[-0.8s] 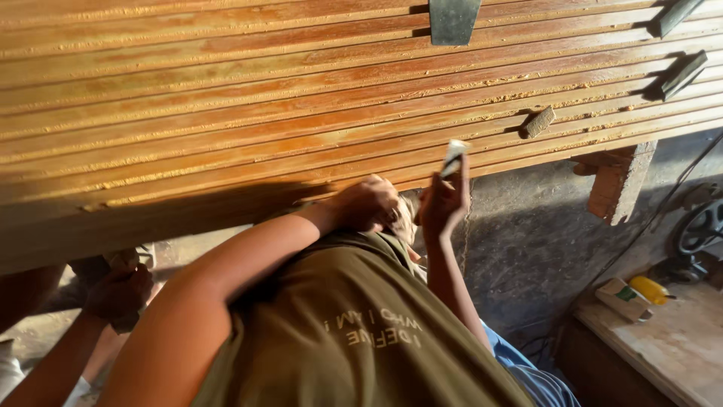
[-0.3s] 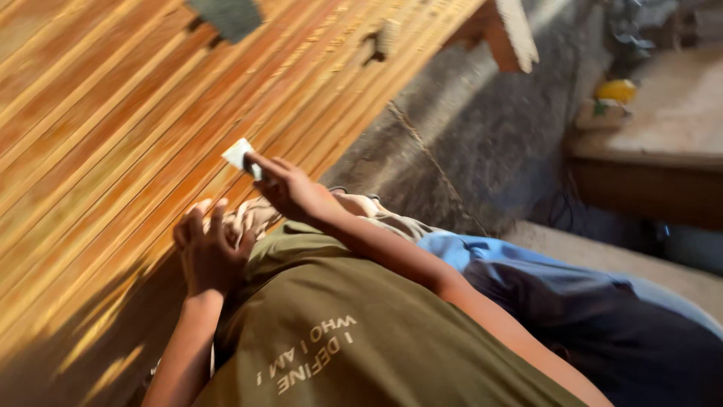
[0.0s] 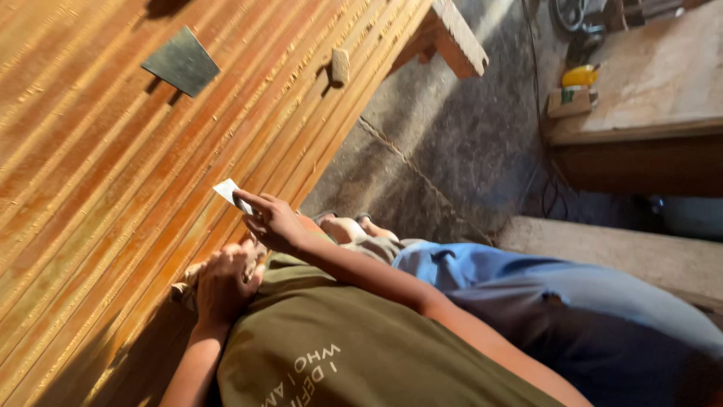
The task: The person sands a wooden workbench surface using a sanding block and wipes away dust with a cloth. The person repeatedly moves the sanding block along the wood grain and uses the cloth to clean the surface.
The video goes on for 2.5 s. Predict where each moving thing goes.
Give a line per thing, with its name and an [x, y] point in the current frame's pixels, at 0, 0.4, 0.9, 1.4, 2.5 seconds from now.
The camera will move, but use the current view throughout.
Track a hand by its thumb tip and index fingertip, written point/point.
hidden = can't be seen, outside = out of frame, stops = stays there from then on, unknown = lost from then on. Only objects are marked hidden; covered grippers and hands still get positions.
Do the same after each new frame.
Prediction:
small metal scraper: [232, 194] [214, 200] [181, 211] [163, 219] [164, 219]
left hand: [260, 268]/[246, 245] [227, 248]/[213, 233] [207, 246]/[172, 226] [206, 244]/[160, 227] [214, 243]/[160, 227]
right hand: [247, 218]/[235, 190] [227, 223]/[216, 195] [196, 225]/[175, 201] [185, 233]/[162, 211] [184, 233]/[168, 212]

